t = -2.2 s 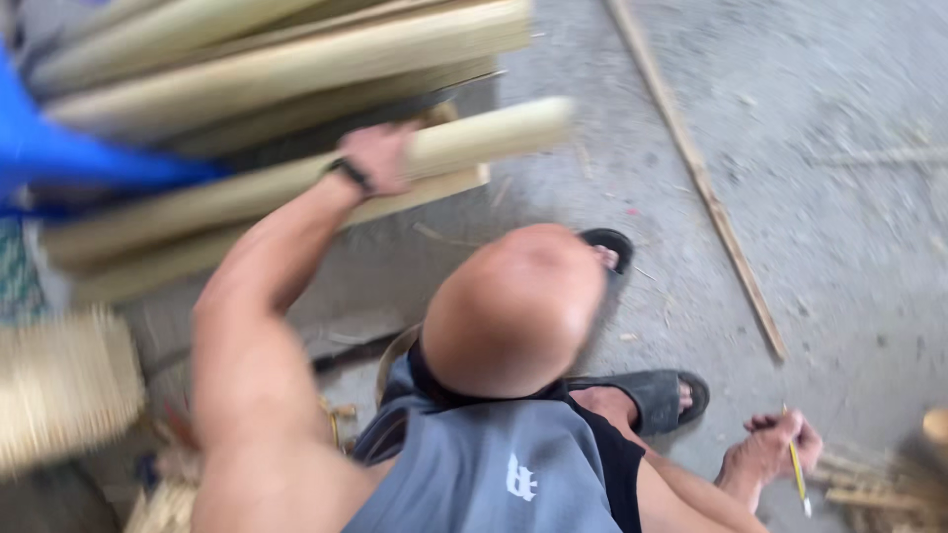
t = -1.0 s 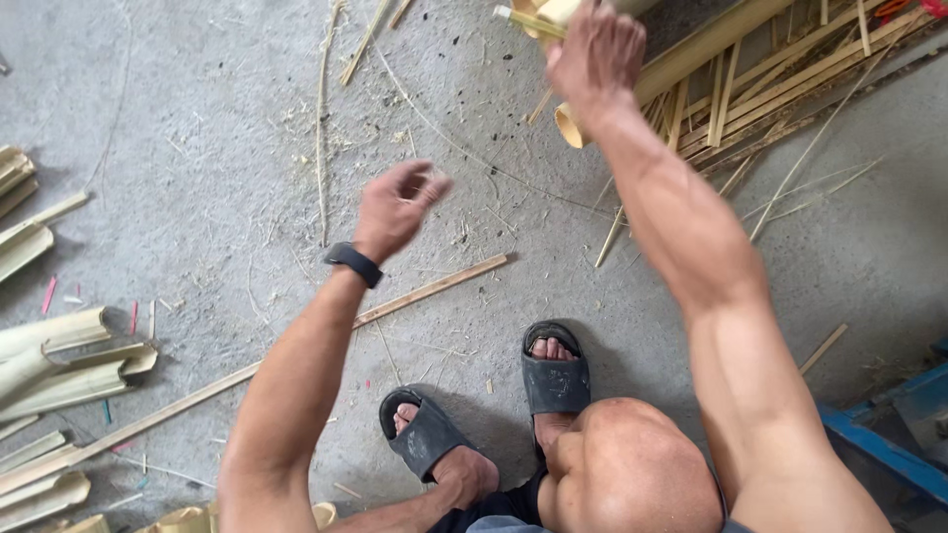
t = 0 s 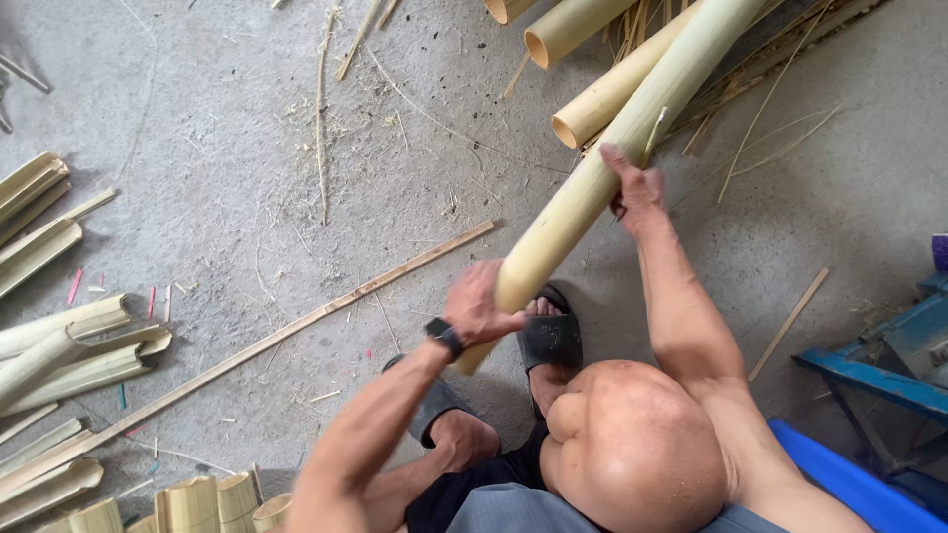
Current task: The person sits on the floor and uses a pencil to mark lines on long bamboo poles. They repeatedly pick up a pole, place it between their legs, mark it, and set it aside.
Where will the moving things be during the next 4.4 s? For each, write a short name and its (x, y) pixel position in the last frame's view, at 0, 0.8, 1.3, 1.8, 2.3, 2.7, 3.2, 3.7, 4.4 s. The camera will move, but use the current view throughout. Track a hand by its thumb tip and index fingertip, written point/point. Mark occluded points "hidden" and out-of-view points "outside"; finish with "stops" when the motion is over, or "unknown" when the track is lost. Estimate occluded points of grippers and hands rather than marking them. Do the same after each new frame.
yellow pencil: (653, 136) (450, 212) (504, 223) (572, 219) (579, 245) (574, 251) (542, 263) (523, 275) (518, 270)
long flat bamboo measuring strip: (244, 357) (244, 357) (293, 333) (362, 324) (370, 343) (370, 344) (377, 342) (380, 339) (395, 329)
long bamboo pole: (607, 163) (468, 272) (460, 292) (446, 289) (418, 305) (422, 311) (428, 313) (426, 315) (445, 302)
left hand: (528, 312)/(503, 268) (415, 324)/(405, 278) (272, 342)/(234, 350) (230, 369)/(198, 382) (216, 371)/(197, 384) (214, 373)/(192, 387) (221, 367)/(203, 387) (212, 373)/(201, 384) (396, 294)/(356, 265)
right hand: (605, 151)/(605, 171) (461, 218)/(474, 212) (525, 222)/(517, 209) (574, 239)/(564, 222) (574, 257)/(565, 239) (571, 261)/(561, 244) (544, 275)/(536, 256) (522, 284)/(515, 270) (516, 281)/(513, 266)

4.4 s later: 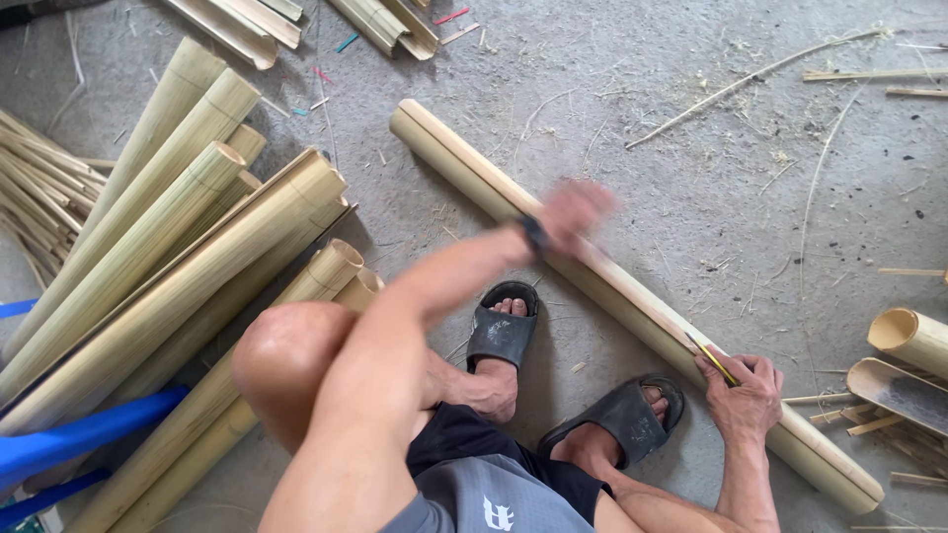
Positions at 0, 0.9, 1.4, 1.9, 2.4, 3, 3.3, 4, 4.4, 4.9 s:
yellow pencil: (713, 360) (758, 416) (800, 431) (753, 423) (726, 420) (738, 414) (738, 412) (740, 411) stops
long flat bamboo measuring strip: (630, 293) (546, 212) (521, 185) (551, 210) (565, 207) (697, 250) stops
long bamboo pole: (622, 301) (519, 206) (480, 177) (497, 201) (500, 194) (531, 212) stops
left hand: (611, 253)/(621, 202) (542, 254)/(579, 230) (495, 230)/(532, 203) (504, 246)/(541, 219) (506, 242)/(544, 214) (612, 345)/(657, 320) (618, 346)/(653, 326) (620, 356)/(653, 324) (626, 362)/(646, 324) (627, 364)/(646, 325)
right hand: (699, 362)/(712, 352) (740, 409)/(761, 397) (790, 394)/(738, 390) (704, 389)/(709, 392) (693, 379)/(702, 385) (703, 377)/(708, 381) (697, 380)/(702, 389) (699, 379)/(705, 388) (697, 384)/(702, 393) (702, 378)/(707, 389)

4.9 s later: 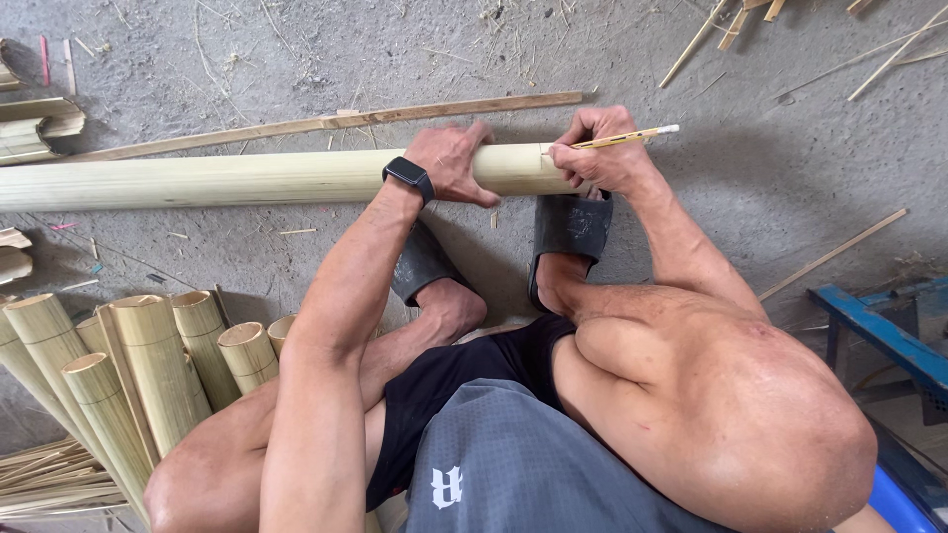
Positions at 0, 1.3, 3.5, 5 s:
yellow pencil: (615, 139) (617, 136) (741, 79) outside
long bamboo pole: (267, 178) (272, 175) (193, 135) hidden
left hand: (491, 197)/(480, 143) (492, 195)/(478, 145) (272, 78)/(246, 57) (132, 341)/(72, 321)
right hand: (553, 149)/(565, 153) (553, 156)/(568, 159) outside/(682, 6) outside

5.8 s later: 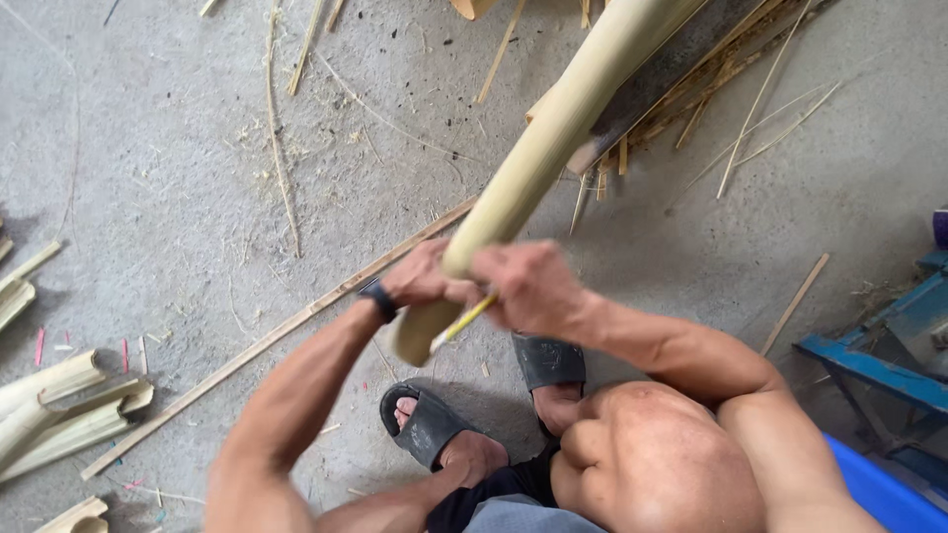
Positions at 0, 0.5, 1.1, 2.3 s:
yellow pencil: (464, 321) (423, 246) (560, 199) (567, 207)
long flat bamboo measuring strip: (289, 329) (285, 302) (446, 249) (485, 244)
long bamboo pole: (563, 118) (544, 262) (505, 246) (489, 255)
left hand: (470, 288)/(468, 251) (342, 382)/(335, 342) (258, 354)/(246, 361) (229, 355)/(211, 357)
right hand: (455, 287)/(481, 279) (449, 227)/(429, 209) (590, 227)/(584, 210) (566, 218)/(560, 204)

